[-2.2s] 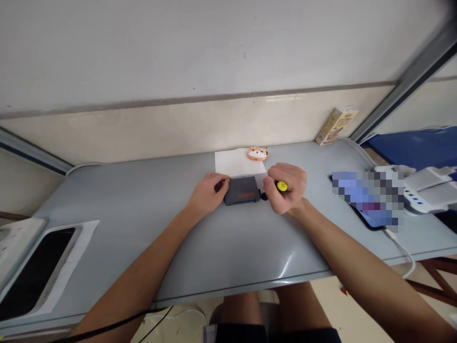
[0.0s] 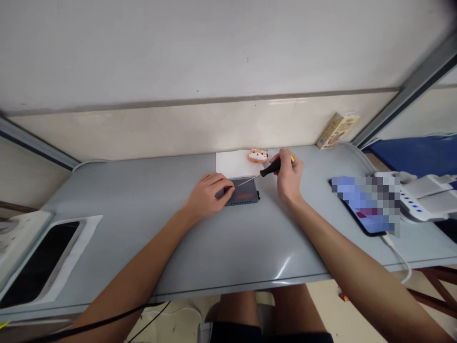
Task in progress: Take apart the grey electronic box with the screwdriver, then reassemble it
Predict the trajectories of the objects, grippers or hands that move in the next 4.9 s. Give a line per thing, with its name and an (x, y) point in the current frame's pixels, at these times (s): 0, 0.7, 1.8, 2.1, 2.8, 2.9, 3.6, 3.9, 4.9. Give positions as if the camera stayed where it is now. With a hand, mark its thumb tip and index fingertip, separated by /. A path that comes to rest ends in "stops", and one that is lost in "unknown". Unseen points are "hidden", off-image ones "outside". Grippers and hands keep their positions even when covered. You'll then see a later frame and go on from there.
black and yellow screwdriver: (267, 171) (274, 164) (274, 172) (272, 172) (262, 186) (265, 185) (276, 169) (271, 177) (273, 172)
grey box cover with orange lettering: (241, 191) (238, 192) (232, 200) (233, 199) stops
tiny black screw: hidden hidden (251, 190) (249, 196) (244, 212) (247, 213) (257, 203) (257, 203) (248, 195)
left hand: (231, 188)/(232, 190) (223, 169)/(224, 169) (229, 181)/(235, 182) (233, 185)/(238, 182) (239, 196)/(242, 199) (239, 196)/(243, 200) (240, 188)/(238, 192) (232, 181)/(231, 185) (251, 200)/(244, 200)
right hand: (282, 149)/(272, 165) (287, 148)/(277, 159) (283, 152)/(277, 165) (282, 152)/(275, 166) (264, 164)/(263, 180) (266, 163)/(265, 178) (283, 151)/(278, 163) (271, 158)/(271, 171) (280, 150)/(276, 162)

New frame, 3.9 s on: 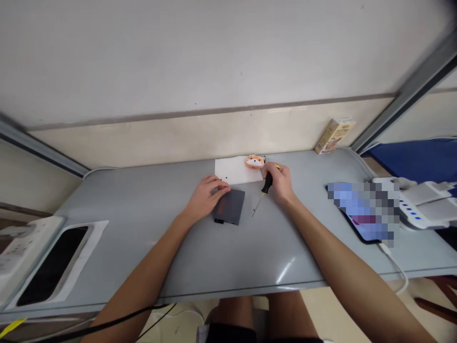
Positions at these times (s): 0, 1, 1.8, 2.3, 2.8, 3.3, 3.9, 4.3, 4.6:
black and yellow screwdriver: (267, 184) (269, 179) (274, 173) (274, 172) (277, 172) (276, 177) (274, 185) (277, 185) (249, 195)
grey box cover with orange lettering: (229, 206) (231, 207) (231, 207) (231, 207) (231, 207) (235, 212) (240, 201) stops
tiny black screw: (253, 210) (245, 201) (229, 184) (221, 175) (220, 180) stops
left hand: (230, 188)/(229, 192) (248, 207)/(242, 206) (224, 172)/(222, 174) (224, 174)/(221, 177) (222, 175)/(223, 178) (237, 210)/(237, 192) (241, 218)/(233, 197) (243, 218)/(236, 195) (244, 223)/(237, 193)
right hand: (267, 166)/(267, 178) (276, 157)/(272, 169) (282, 156)/(278, 165) (282, 156)/(278, 165) (286, 156)/(282, 164) unknown

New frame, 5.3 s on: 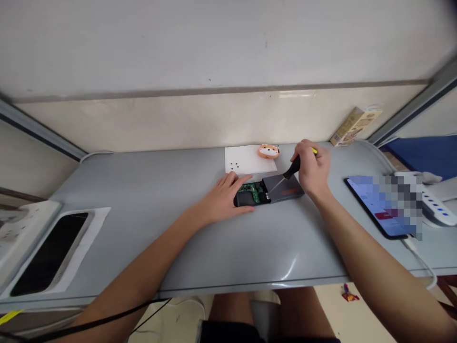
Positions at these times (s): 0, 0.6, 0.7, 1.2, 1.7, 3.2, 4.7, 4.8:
black and yellow screwdriver: (292, 170) (283, 172) (284, 173) (274, 163) (279, 166) (272, 156) (272, 160) (271, 160)
left hand: (253, 210)/(253, 178) (251, 205)/(255, 197) (251, 204)/(255, 197) (250, 202)/(257, 192) (250, 202)/(257, 192) (248, 201)/(257, 191) (249, 198)/(254, 181) (249, 199)/(255, 182)
right hand: (298, 147)/(295, 164) (294, 148)/(288, 167) (295, 148)/(289, 168) (284, 147)/(280, 147) (304, 137)/(285, 155) (294, 123)/(273, 139) (288, 129)/(277, 149) (289, 129)/(277, 149)

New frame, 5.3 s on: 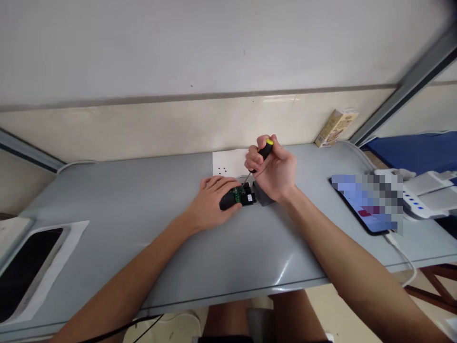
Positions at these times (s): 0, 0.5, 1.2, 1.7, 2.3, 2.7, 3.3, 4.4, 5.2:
black and yellow screwdriver: (258, 162) (261, 160) (275, 157) (276, 158) (234, 159) (233, 165) (236, 166) stops
grey box cover with orange lettering: (264, 196) (264, 196) (264, 196) (264, 196) (276, 184) stops
tiny black screw: hidden (232, 178) (242, 170) hidden hidden hidden hidden hidden hidden
left hand: (239, 202)/(241, 188) (222, 183)/(219, 188) (241, 169)/(236, 172) (246, 167)/(244, 168) (216, 182)/(219, 187) (219, 184)/(221, 190) stops
right hand: (271, 133)/(265, 151) (281, 137)/(281, 153) (293, 144)/(290, 155) (294, 144)/(293, 154) (242, 134)/(245, 152) (238, 143)/(240, 161) (244, 143)/(245, 159) stops

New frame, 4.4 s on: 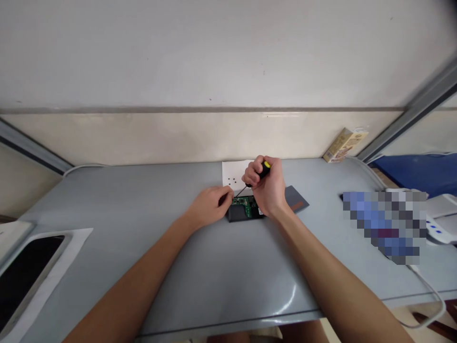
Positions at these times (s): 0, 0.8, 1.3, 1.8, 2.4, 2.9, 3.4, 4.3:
black and yellow screwdriver: (254, 178) (255, 180) (259, 178) (290, 166) (315, 153) (286, 182) stops
grey box cover with orange lettering: (294, 200) (294, 200) (294, 200) (294, 200) (294, 200) (283, 203) (281, 201) (278, 202)
grey box base tray: (239, 212) (238, 212) (239, 212) (238, 211) (238, 211) (241, 210) (252, 224) (241, 207)
green circuit board: (249, 206) (248, 206) (250, 206) (251, 205) (251, 205) (251, 205) (265, 218) (261, 237)
tiny black screw: hidden (233, 199) (234, 195) (237, 188) (253, 180) stops
left hand: (232, 195)/(231, 203) (231, 195)/(231, 202) (233, 196)/(233, 199) (237, 189)/(237, 191) (261, 191)/(256, 181) (253, 218)/(254, 191) (270, 237)/(270, 205) (227, 200)/(227, 205)
right hand: (263, 157)/(264, 172) (265, 158)/(265, 173) (271, 156)/(271, 172) (311, 148)/(308, 162) (304, 155)/(299, 161) (280, 197)/(268, 176) (276, 196)/(269, 181) (273, 192)/(268, 180)

